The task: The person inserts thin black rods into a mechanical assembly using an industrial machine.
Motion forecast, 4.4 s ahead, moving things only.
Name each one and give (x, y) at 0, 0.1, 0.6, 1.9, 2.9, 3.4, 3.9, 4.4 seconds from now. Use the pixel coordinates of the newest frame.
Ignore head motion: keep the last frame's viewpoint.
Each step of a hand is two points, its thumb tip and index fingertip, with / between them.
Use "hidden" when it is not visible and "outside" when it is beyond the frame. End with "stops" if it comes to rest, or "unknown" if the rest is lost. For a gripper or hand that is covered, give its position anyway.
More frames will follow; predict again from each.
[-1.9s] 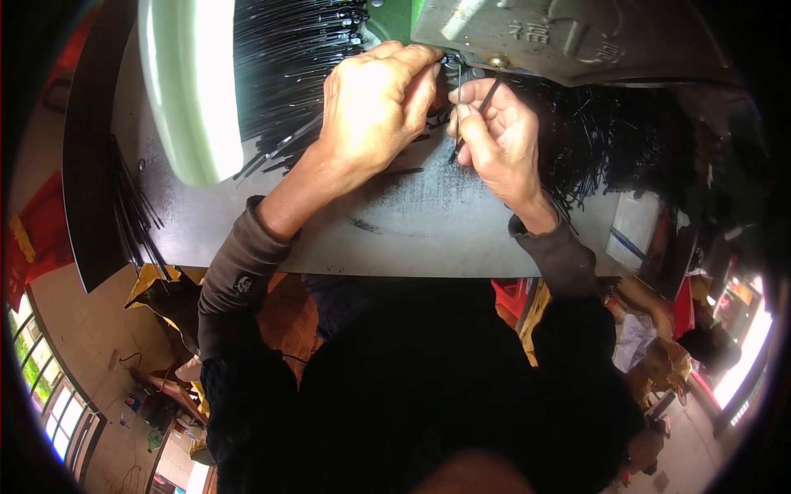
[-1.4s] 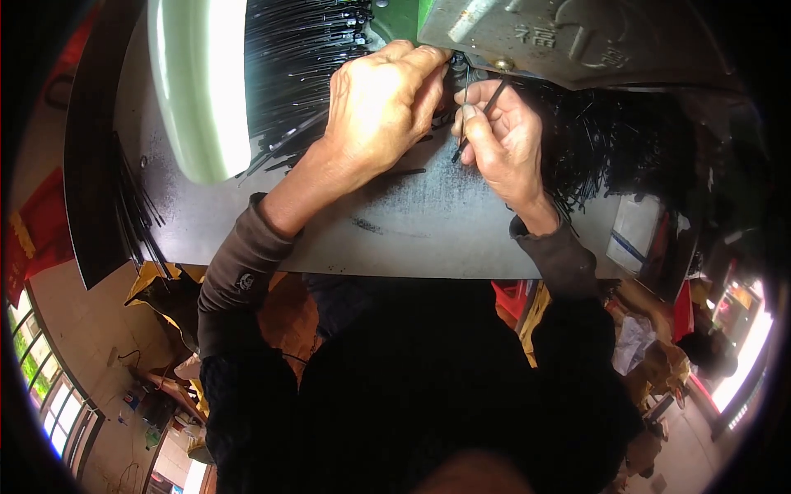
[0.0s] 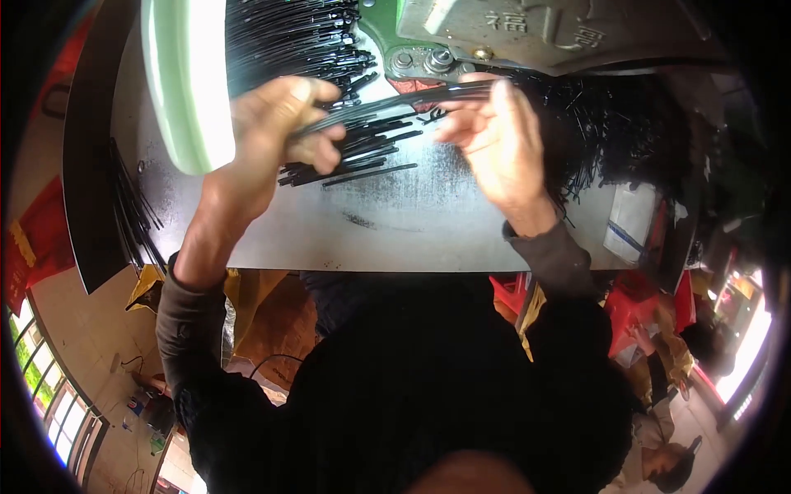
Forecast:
black folding umbrella rib: (389, 104) (415, 71) (421, 51) (440, 50) (415, 169) (390, 160) (389, 164) (393, 159)
short black strut: (457, 94) (483, 77) (501, 70) hidden (393, 202) (364, 205) (366, 210) (366, 204)
left hand: (304, 83)/(330, 96) (315, 78)/(338, 77) (369, 37)/(391, 42) (361, 35)/(380, 44) (419, 95)/(431, 97) (424, 91)/(426, 75) (426, 88)/(426, 64) (431, 80)/(435, 53)
right hand: (509, 84)/(469, 82) (538, 77)/(501, 75) (550, 66)/(504, 61) (544, 78)/(499, 72) (503, 106)/(492, 86) (445, 87)/(441, 91) (445, 86)/(438, 91) (450, 76)/(438, 82)

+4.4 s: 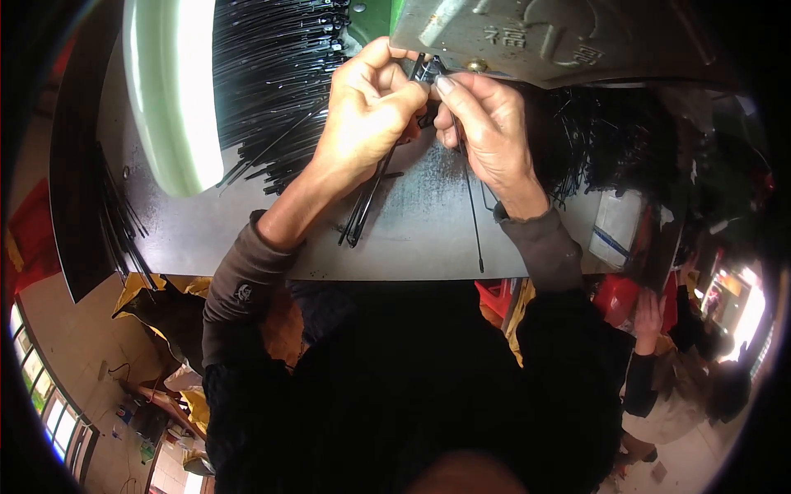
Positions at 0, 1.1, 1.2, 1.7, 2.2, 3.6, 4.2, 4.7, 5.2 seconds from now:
black folding umbrella rib: (382, 167) (389, 170) (389, 170) (386, 169) (402, 158) (420, 155) (383, 153) hidden hidden
short black strut: (355, 212) (361, 214) (360, 214) (357, 214) (369, 205) (394, 198) (346, 202) hidden hidden
thin black tipped rod: (470, 185) (465, 177) (458, 175) (455, 173) (434, 185) (453, 175) (419, 174) hidden hidden
left hand: (423, 87)/(427, 60) (428, 89)/(434, 64) (428, 89)/(433, 64) (426, 88)/(431, 66) (434, 88)/(427, 64) (442, 74)/(424, 63) (433, 67)/(436, 73) (214, 150)/(201, 125) (348, 193)/(347, 188)
right hand: (441, 84)/(429, 90) (447, 84)/(431, 88) (444, 84)/(430, 89) (444, 82)/(430, 97) (430, 118)/(416, 163) (434, 107)/(436, 152) (519, 159)/(513, 158) (509, 167)/(513, 167) (491, 174)/(496, 170)

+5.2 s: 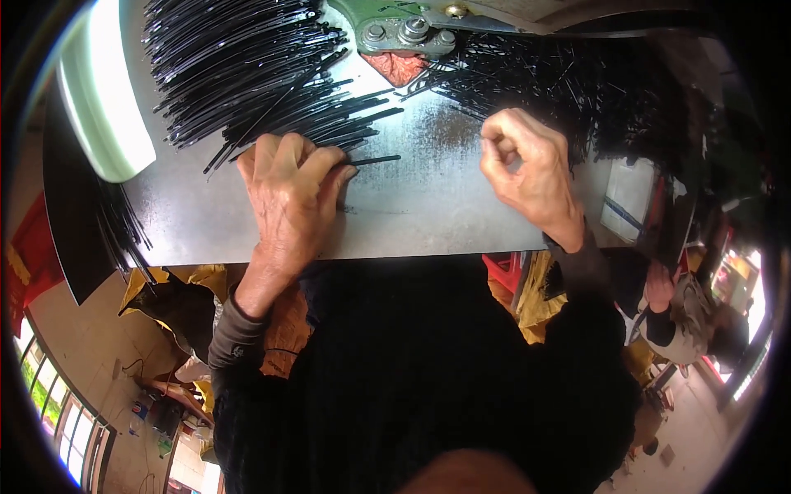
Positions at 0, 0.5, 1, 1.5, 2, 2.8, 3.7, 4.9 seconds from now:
short black strut: (355, 163) (360, 156) (385, 48) (387, 53) (398, 34) (424, 56) (454, 121) (449, 86)
thin hooked wire: (484, 133) (463, 118) (424, 75) (423, 68) (431, 47) (448, 85) (429, 106) (432, 61)
black folding umbrella rib: hidden hidden hidden hidden hidden hidden (313, 87) (277, 100)
left hand: (339, 168)/(337, 162) (338, 161)/(349, 149) (350, 83)/(376, 47) (352, 85)/(380, 47) (358, 70)/(392, 28) (395, 92)/(390, 62) (355, 53)/(366, 28) (396, 45)/(403, 23)
right hand: (491, 140)/(496, 136) (467, 120)/(461, 110) (424, 93)/(416, 84) (424, 85)/(414, 77) (432, 63)/(418, 58) (429, 54)/(411, 65) (426, 131)/(424, 123) (427, 82)/(414, 70)

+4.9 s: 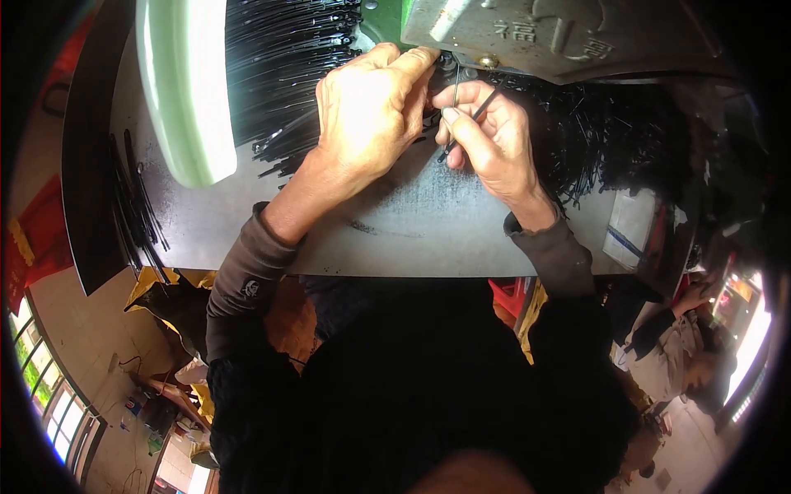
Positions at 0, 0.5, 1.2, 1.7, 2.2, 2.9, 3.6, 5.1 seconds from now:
short black strut: (470, 120) (473, 120) (423, 109) (494, 78) (506, 78) (502, 74) (502, 213) (366, 227)
black folding umbrella rib: (309, 120) (344, 111) (365, 119) (422, 61) (427, 56) (428, 54) (484, 162) (391, 172)
left hand: (424, 77)/(432, 57) (407, 101)/(422, 52) (340, 135)/(350, 151) (346, 73)/(364, 74) (366, 51)/(386, 58) (372, 46)/(387, 54) (429, 98)/(447, 107) (427, 101)/(426, 72)
right hand: (450, 115)/(438, 103) (452, 111)/(440, 110) (445, 87)/(410, 89) (537, 75)/(503, 66) (541, 71)/(505, 62) (536, 72)/(506, 64) (643, 136)/(646, 124) (450, 93)/(442, 95)

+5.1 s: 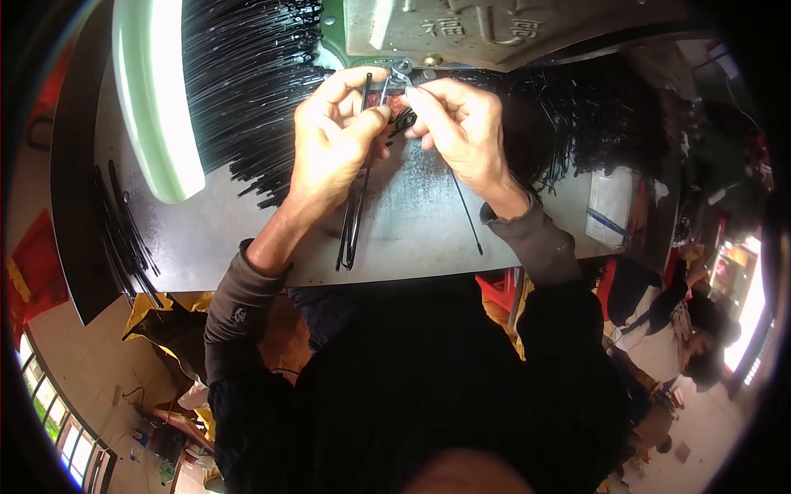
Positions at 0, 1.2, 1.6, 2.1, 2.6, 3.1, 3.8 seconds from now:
short black strut: (342, 235) (345, 224) (333, 231) (357, 204) (342, 210) hidden hidden
black folding umbrella rib: (361, 179) (365, 168) (355, 168) (387, 161) (383, 168) (245, 185) hidden
thin black tipped rod: (452, 175) (461, 166) (452, 173) (425, 175) (427, 187) hidden hidden
short black strut: hidden hidden hidden hidden hidden (347, 157) (328, 198)
left hand: (389, 106)/(386, 78) (396, 86)/(403, 63) (393, 86)/(396, 63) (411, 79)/(397, 60) (414, 74)/(397, 71) (258, 95)/(257, 83) (331, 204)/(324, 197)
right hand: (411, 96)/(404, 99) (419, 76)/(410, 100) (418, 85)/(409, 125) (408, 107)/(401, 159) (411, 107)/(394, 162) (416, 170)/(418, 173) (461, 151)/(462, 146)

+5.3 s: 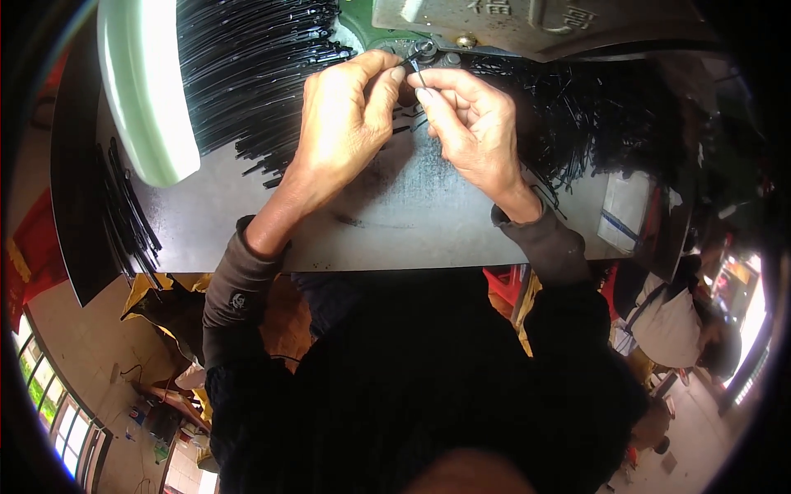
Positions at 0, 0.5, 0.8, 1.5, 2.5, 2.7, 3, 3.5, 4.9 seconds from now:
short black strut: (403, 63) (410, 54) (413, 55) (366, 181) (450, 117) (451, 115) (457, 111) (459, 103) (411, 106)
thin hooked wire: (421, 80) (435, 61) (433, 62) (386, 152) (428, 92) (428, 88) (436, 76) (439, 75) hidden
black folding umbrella rib: hidden hidden hidden (288, 54) (276, 146) (279, 144) (282, 133) (283, 124) (350, 114)
left hand: (396, 73)/(401, 74) (404, 65)/(408, 55) (401, 61)/(407, 51) (295, 57)/(287, 44) (375, 76)/(386, 52) (383, 77)/(395, 53) (393, 74)/(403, 48) (399, 69)/(409, 43) (338, 117)/(352, 134)
right hand: (421, 95)/(412, 84) (436, 74)/(423, 68) (436, 71)/(424, 67) (388, 161)/(377, 164) (429, 115)/(426, 100) (428, 110)/(426, 98) (435, 102)/(432, 93) (437, 96)/(434, 87) (435, 85)/(405, 91)

